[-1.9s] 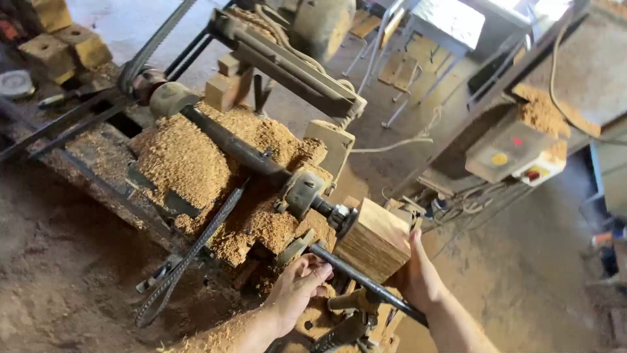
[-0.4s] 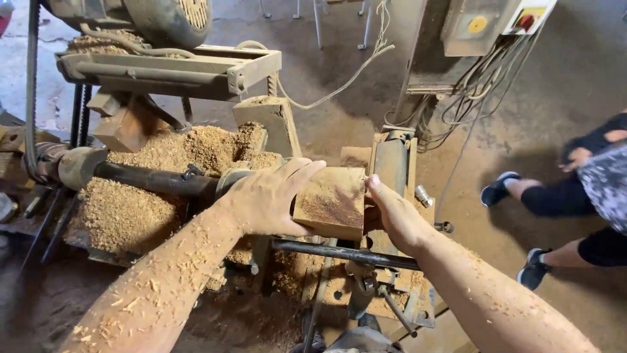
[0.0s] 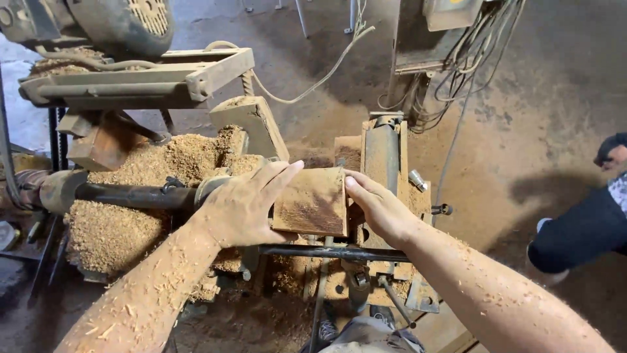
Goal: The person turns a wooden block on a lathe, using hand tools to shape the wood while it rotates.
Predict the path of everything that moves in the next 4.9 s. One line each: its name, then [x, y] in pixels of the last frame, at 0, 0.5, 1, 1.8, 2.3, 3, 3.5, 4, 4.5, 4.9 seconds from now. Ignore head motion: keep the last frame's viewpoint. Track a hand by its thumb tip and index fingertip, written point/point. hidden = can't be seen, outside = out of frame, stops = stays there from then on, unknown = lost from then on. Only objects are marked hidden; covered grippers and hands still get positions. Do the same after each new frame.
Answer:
silver coil-spring lever handle: [359, 292] [359, 292] [359, 292] [359, 292] [363, 301] outside [365, 254] [371, 268] stops
thin metal locking lever: [396, 302] [396, 302] [396, 302] [396, 302] [396, 302] [396, 302] [396, 302] [401, 316] [322, 293] [307, 320]
left hand: [283, 241]/[305, 160] [288, 238]/[305, 161] [298, 233]/[311, 160] [288, 238]/[296, 163] [288, 240]/[296, 165] [288, 235]/[296, 160] [292, 232]/[300, 160] [295, 231]/[302, 159] [289, 230]/[298, 161] [292, 236]/[298, 161]
right hand: [349, 178]/[336, 169] [353, 179]/[342, 170] [354, 187]/[349, 166] [333, 352]/[360, 308] [341, 339]/[353, 324] outside/[400, 330] outside/[389, 261] [376, 305]/[373, 313] [314, 333]/[310, 311] [389, 262]/[404, 261]

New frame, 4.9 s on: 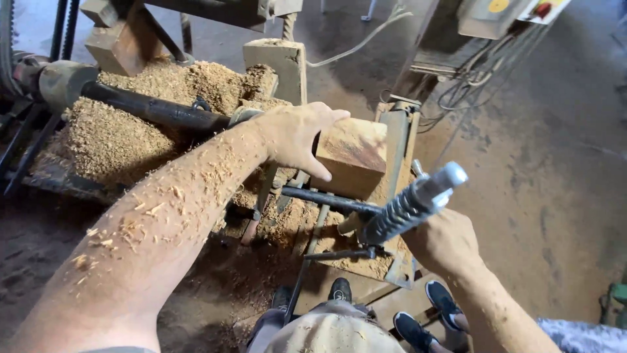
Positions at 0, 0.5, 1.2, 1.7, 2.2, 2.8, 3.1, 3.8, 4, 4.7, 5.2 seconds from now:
black metal tool rest bar: [362, 208] [359, 214] [361, 229] [350, 224] stops
left hand: [328, 183]/[346, 115] [324, 180]/[344, 116] [321, 185]/[347, 120] [325, 172]/[342, 108] [327, 166]/[342, 116] [332, 113]/[331, 91] [307, 110]/[301, 88] [210, 176]/[190, 148] [198, 178]/[178, 149] [191, 134]/[205, 92] [188, 135]/[205, 91]
right hand: [405, 229]/[417, 231] [407, 234]/[423, 243] [413, 244]/[423, 254] [379, 198]/[389, 148] [369, 201]/[379, 147] [389, 145]/[365, 143] [386, 131]/[359, 134] [376, 169]/[361, 142] [377, 175]/[385, 120] [390, 135]/[360, 148] [368, 201]/[368, 135]

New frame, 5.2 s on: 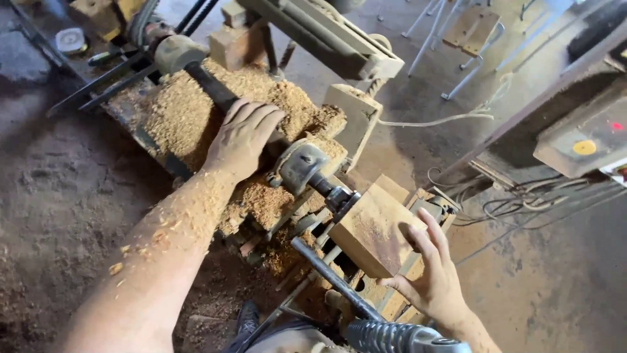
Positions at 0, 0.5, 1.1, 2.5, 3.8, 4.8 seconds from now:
right hand: [382, 285]/[411, 224] [410, 244]/[392, 236] [421, 230]/[382, 257] [407, 247]/[405, 217] [373, 277]/[402, 243] [408, 232]/[398, 249]

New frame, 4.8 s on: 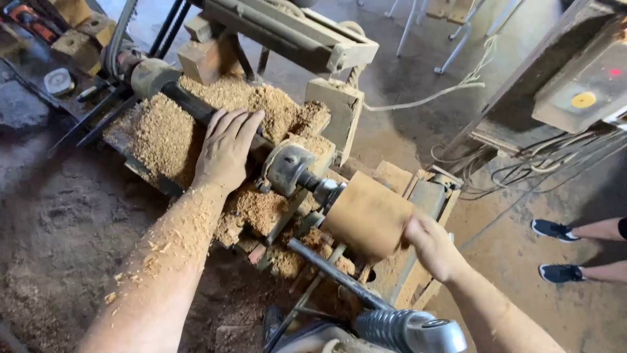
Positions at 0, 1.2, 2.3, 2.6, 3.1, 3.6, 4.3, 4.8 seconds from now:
right hand: [403, 219]/[398, 237] [375, 259]/[387, 236] [415, 210]/[372, 217] [383, 264]/[413, 229] [411, 212]/[401, 228] [383, 259]/[399, 189] [378, 273]/[394, 201] [368, 267]/[373, 233]

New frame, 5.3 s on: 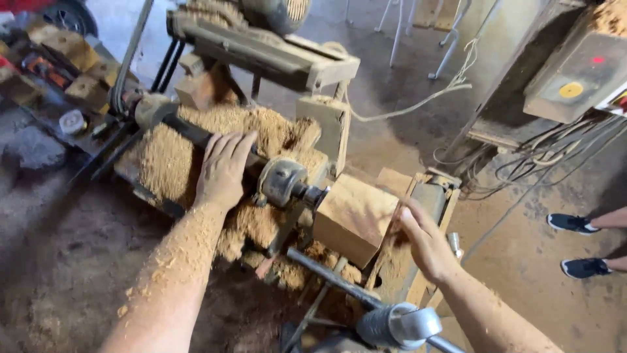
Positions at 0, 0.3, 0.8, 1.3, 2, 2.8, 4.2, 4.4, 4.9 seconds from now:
square wooden block: [355, 220] [352, 220] [352, 221] [351, 219] [358, 221] [347, 224] [342, 229] [343, 228] [349, 222]
long dark metal wrench with loop handle: hidden hidden hidden hidden hidden hidden [209, 232] [206, 238] [205, 253]
left hand: [238, 172]/[253, 134] [232, 170]/[255, 134] [231, 171]/[255, 135] [237, 172]/[254, 133] [242, 164]/[259, 133] [242, 168]/[255, 134] [178, 304]/[197, 280] [191, 301]/[206, 276] [203, 301]/[199, 273]
right hand: [408, 206]/[393, 197] [365, 270]/[375, 216] [391, 233]/[389, 231] [391, 198]/[371, 242] [370, 272]/[375, 201] [346, 247]/[361, 194] [340, 227]/[354, 192] [344, 221]/[355, 192] [371, 205]/[368, 195]

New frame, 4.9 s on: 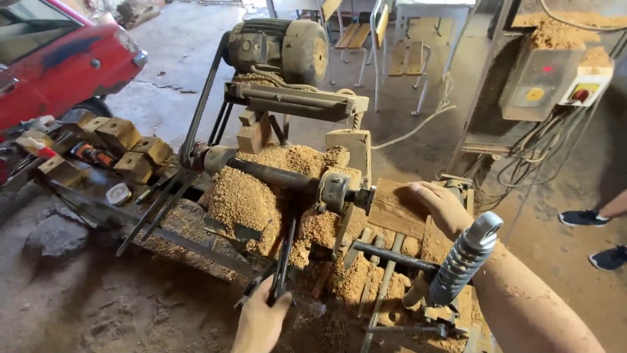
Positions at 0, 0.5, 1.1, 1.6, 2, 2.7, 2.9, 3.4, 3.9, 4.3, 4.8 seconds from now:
long dark metal wrench with loop handle: [285, 255] [254, 271] [275, 229] [281, 229] [273, 232] [233, 208] [241, 169] [298, 101] [303, 100] [302, 95] [300, 125]
left hand: [293, 293]/[279, 276] [258, 336]/[246, 330] [266, 287]/[254, 278] [266, 283]/[261, 279] [256, 284]/[249, 283] [208, 220]/[219, 206] [275, 166]/[284, 166] [306, 142]/[303, 154] [306, 144]/[302, 156] [311, 150]/[300, 153] [338, 310]/[341, 292]
right hand: [416, 186]/[407, 186] [393, 229]/[390, 193] [400, 223]/[395, 188] [422, 179]/[412, 183] [404, 236]/[398, 190] [418, 180]/[402, 184] [422, 175]/[404, 181] [425, 173]/[418, 182] [393, 229]/[384, 182] [392, 228]/[383, 187] [397, 226]/[386, 186]

